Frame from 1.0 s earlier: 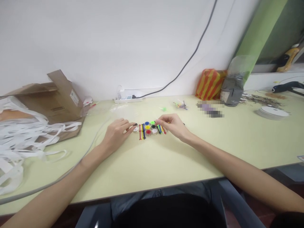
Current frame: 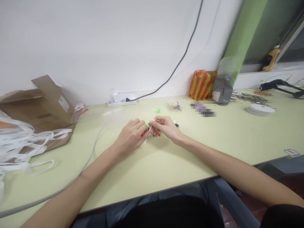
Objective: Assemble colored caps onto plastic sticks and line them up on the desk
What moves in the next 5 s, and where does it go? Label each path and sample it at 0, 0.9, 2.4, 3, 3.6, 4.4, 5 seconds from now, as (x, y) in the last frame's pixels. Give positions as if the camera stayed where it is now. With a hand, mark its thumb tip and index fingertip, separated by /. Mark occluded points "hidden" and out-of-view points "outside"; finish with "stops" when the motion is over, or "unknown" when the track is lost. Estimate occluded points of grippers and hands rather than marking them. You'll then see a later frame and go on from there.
white plastic stick: (150, 129) (135, 131) hidden hidden hidden hidden hidden
left hand: (150, 132)/(146, 135) (133, 127)/(129, 132) (137, 131)/(133, 136) (137, 132)/(137, 136) (137, 132)/(137, 136) (138, 131)/(138, 136) (131, 126)/(131, 129)
right hand: (149, 121)/(153, 128) (150, 126)/(150, 122) (152, 132)/(149, 133) (152, 132)/(148, 134) (152, 133)/(147, 135) (151, 133)/(148, 135) (166, 114)/(161, 110)

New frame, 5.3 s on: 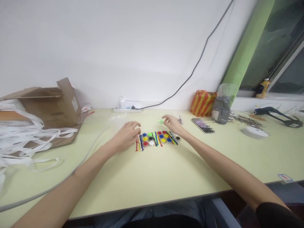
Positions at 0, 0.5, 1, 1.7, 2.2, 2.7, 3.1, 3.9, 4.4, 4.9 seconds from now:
neon green round cap: (161, 122) (157, 118) (151, 134) (150, 133) (151, 137) (145, 128) (136, 131) (134, 145) stops
neon green plastic stick: (160, 122) (156, 118) (153, 133) (153, 129) (154, 131) (158, 126) (158, 126) (157, 127) stops
left hand: (137, 134)/(139, 137) (143, 133)/(145, 134) (151, 138)/(153, 135) (151, 136)/(151, 132) (152, 139)/(151, 140) (145, 131)/(148, 128) (138, 133)/(138, 131) (134, 145)/(130, 144) (134, 145)/(129, 144) (136, 137)/(134, 139)
right hand: (165, 123)/(163, 118) (159, 119)/(158, 119) (152, 132)/(154, 130) (153, 133)/(155, 133) (153, 132)/(157, 135) (155, 127)/(158, 131) (155, 127)/(158, 131) stops

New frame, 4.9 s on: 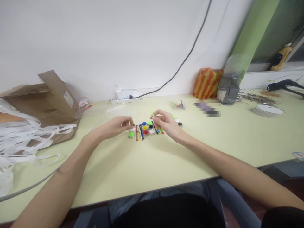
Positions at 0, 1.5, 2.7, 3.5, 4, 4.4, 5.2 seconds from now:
neon green plastic stick: (153, 115) (137, 116) (130, 107) (126, 107) (134, 113) (138, 134) (139, 135)
left hand: (134, 127)/(132, 129) (132, 118)/(131, 124) (132, 113)/(133, 124) (134, 113)/(132, 123) (118, 106)/(126, 121) (121, 111)/(124, 123) (123, 112)/(126, 124)
right hand: (151, 116)/(154, 120) (135, 114)/(139, 119) (129, 104)/(129, 102) (129, 109)/(129, 112) (136, 109)/(135, 112) (138, 130)/(138, 131) (138, 128)/(137, 128)

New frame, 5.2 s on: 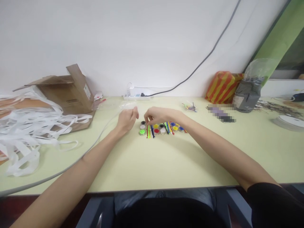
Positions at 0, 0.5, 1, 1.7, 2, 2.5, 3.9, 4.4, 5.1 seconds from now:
small clear plastic bag: (190, 107) (190, 107) (190, 107) (192, 102) (192, 103) (183, 103) (190, 103) (201, 96) (209, 82)
bunch of colored sticks and caps: (190, 108) (190, 108) (190, 108) (191, 103) (191, 104) (182, 105) (179, 108) (179, 111) (179, 111)
left hand: (136, 108)/(138, 120) (139, 111)/(136, 119) (138, 111)/(134, 117) (139, 112)/(134, 117) (139, 112)/(135, 118) (140, 112)/(136, 119) (141, 113)/(138, 120) (140, 111)/(140, 116) (140, 117)/(142, 115)
right hand: (149, 125)/(149, 125) (188, 107)/(183, 106) (193, 114)/(187, 106) (194, 112)/(189, 108) (193, 112)/(186, 108) (191, 114)/(183, 112) (195, 99)/(198, 102) (206, 93)/(209, 96) (220, 86)/(221, 90)

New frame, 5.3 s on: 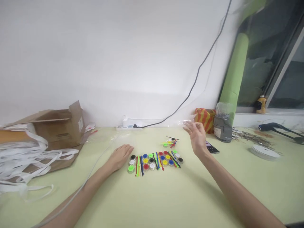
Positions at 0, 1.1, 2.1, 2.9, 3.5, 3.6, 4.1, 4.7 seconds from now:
small clear plastic bag: (181, 123) (152, 141) (136, 131) (127, 130) (119, 141) stops
neon green round cap: (165, 145) (165, 145) (165, 145) (165, 145) (165, 145) (165, 145) (166, 142) (154, 155)
neon green plastic stick: (162, 145) (162, 145) (162, 145) (162, 145) (162, 145) (162, 145) (164, 142) (156, 152)
left hand: (132, 149)/(133, 149) (144, 149)/(147, 139) (125, 140)/(124, 145) (128, 148)/(129, 145) (127, 148)/(128, 145) (128, 147)/(129, 144) (130, 142)/(134, 137) (155, 161)/(155, 151)
right hand: (193, 123)/(195, 126) (146, 158)/(149, 157) (156, 154)/(153, 150) (161, 155)/(155, 154) (178, 141)/(174, 139) (174, 141)/(172, 141) (166, 141)/(164, 143) (157, 154)/(159, 154)

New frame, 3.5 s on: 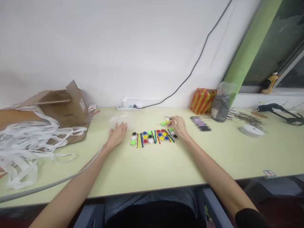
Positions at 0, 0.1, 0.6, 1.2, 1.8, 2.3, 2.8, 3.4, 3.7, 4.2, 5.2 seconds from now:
neon green round cap: (163, 124) (163, 124) (163, 122) (151, 132) (149, 134) (144, 133) (127, 129) (124, 125) (130, 131) (129, 133) (129, 135)
neon green plastic stick: (161, 124) (161, 124) (161, 121) (153, 130) (153, 129) (155, 129) (159, 125) (159, 126) (158, 126) (158, 126) (156, 131)
left hand: (127, 126)/(128, 123) (128, 125)/(129, 122) (129, 121)/(133, 116) (151, 137)/(152, 129) (149, 136)/(150, 134) (143, 133)/(146, 132) (130, 131)/(129, 129) (126, 126)/(125, 125) (131, 133)/(132, 132) (133, 133)/(134, 130) (133, 127)/(135, 129)
right hand: (173, 120)/(170, 119) (170, 121)/(168, 121) (162, 121)/(161, 122) (152, 132)/(155, 132) (152, 135)/(153, 135) (153, 134)/(155, 133) (157, 129)/(160, 129) (156, 129)/(159, 130) (156, 129)/(159, 130) (156, 129)/(159, 130) (154, 131)/(156, 134)

